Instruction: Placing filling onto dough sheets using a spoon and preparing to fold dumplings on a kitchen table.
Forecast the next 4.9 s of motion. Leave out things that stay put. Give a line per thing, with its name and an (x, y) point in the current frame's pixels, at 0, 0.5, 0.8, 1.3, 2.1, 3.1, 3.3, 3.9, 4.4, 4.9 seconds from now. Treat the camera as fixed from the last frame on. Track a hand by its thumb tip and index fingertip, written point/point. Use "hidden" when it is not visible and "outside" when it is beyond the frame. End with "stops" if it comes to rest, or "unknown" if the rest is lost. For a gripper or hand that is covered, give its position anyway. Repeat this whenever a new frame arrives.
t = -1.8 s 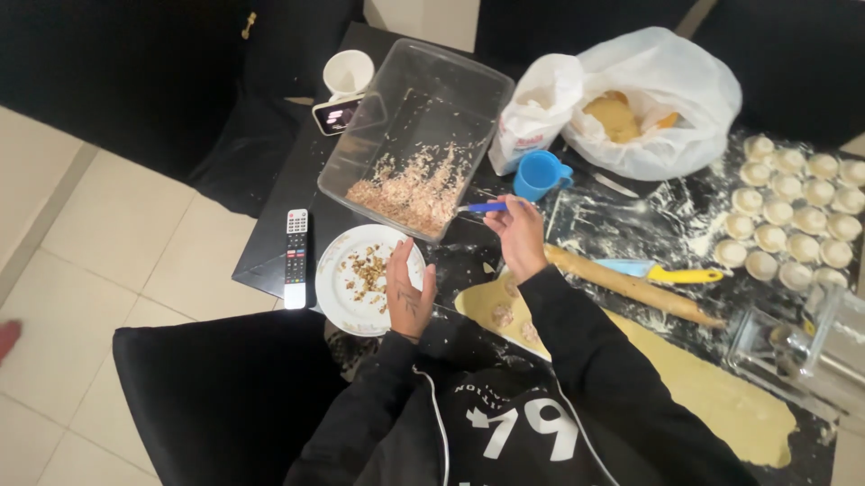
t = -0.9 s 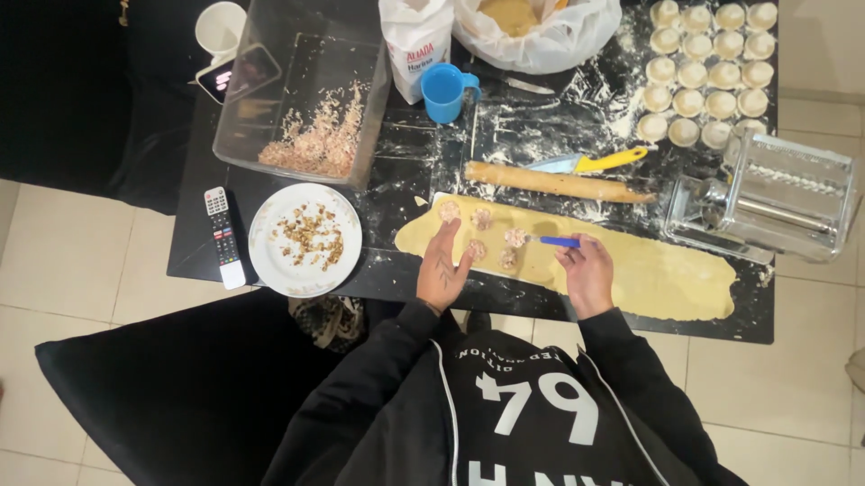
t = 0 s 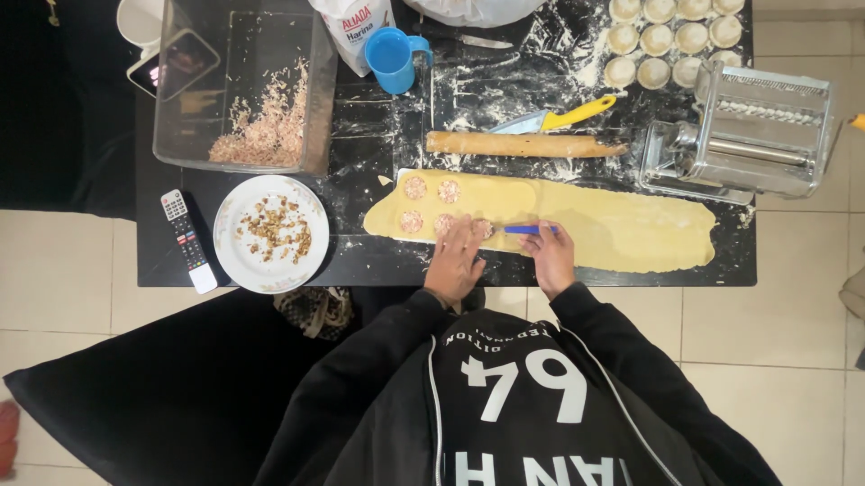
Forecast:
blue-handled metal spoon: (511, 229) (510, 230) (509, 229) (507, 229) (512, 230) (531, 231) (531, 230) (520, 233) (528, 234) (528, 235)
left hand: (482, 263)/(481, 225) (494, 263)/(493, 220) (494, 265)/(491, 221) (492, 265)/(490, 223) (483, 260)/(490, 226) (481, 257)/(490, 222) (484, 251)/(490, 217) (479, 231)/(483, 214) (472, 234)/(477, 213) (478, 228)/(480, 216)
right hand: (545, 223)/(538, 224) (543, 224)/(537, 226) (545, 222)/(536, 224) (542, 222)/(534, 225) (542, 225)/(535, 228) (560, 226)/(553, 228) (561, 225)/(554, 228) (554, 240)/(545, 235) (555, 250)/(546, 237) (556, 250)/(546, 238)

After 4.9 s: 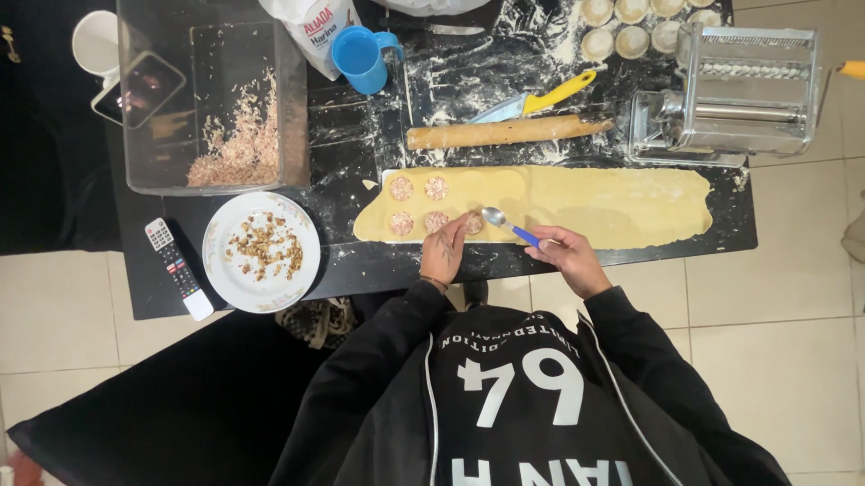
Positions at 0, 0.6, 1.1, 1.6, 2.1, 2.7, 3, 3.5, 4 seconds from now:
blue-handled metal spoon: (515, 229) (511, 234) (493, 237) (501, 237) (491, 235) (500, 228) stops
left hand: (464, 227)/(465, 215) (466, 228)/(460, 223) (449, 241)/(452, 231) (448, 256)/(460, 237) (453, 253)/(454, 224) (457, 254)/(454, 222) (468, 255)/(463, 220) (464, 254)/(469, 230) (464, 251)/(464, 223)
right hand: (544, 242)/(533, 231) (536, 253)/(522, 239) (502, 244)/(494, 234) (512, 241)/(505, 231) (505, 240)/(496, 232) (511, 237)/(503, 227) (514, 242)/(507, 232) (513, 243)/(504, 234) (511, 237)/(502, 227)

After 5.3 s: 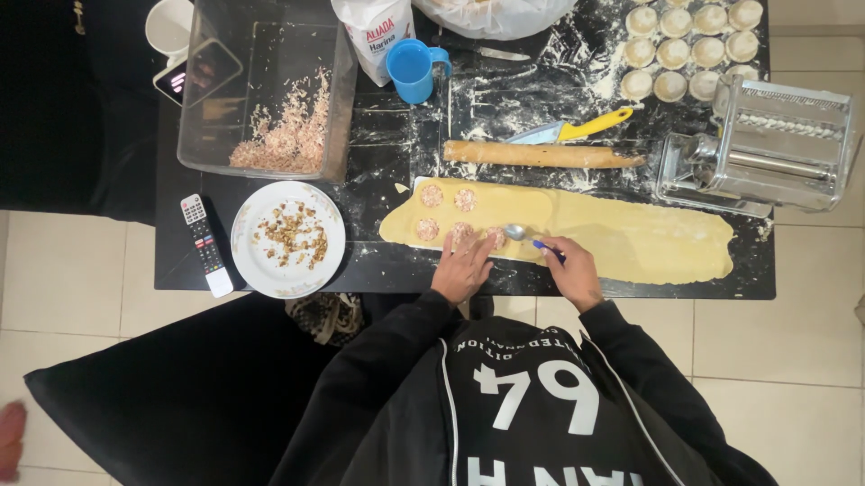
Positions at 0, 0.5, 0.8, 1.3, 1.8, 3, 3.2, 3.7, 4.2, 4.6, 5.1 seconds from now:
left hand: (490, 264)/(492, 235) (491, 251)/(485, 218) (494, 252)/(488, 216) (495, 261)/(499, 224) (489, 264)/(487, 228) (490, 245)/(489, 212) (490, 245)/(496, 220) (493, 248)/(493, 223) (489, 257)/(490, 226) (496, 267)/(501, 233) (494, 265)/(500, 242)

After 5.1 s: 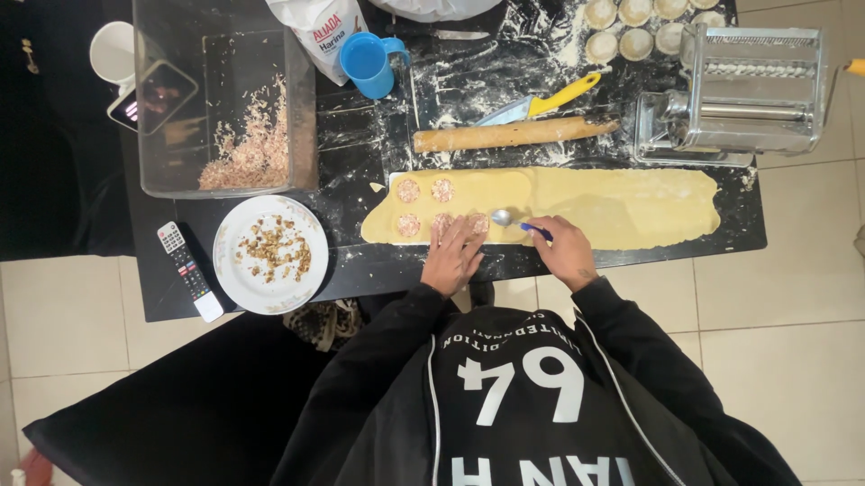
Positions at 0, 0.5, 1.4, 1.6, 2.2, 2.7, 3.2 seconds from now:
left hand: (480, 256)/(484, 233) (493, 257)/(492, 222) (495, 252)/(485, 214) (495, 252)/(486, 219) (494, 260)/(487, 220) (493, 262)/(483, 218) (446, 246)/(424, 212)

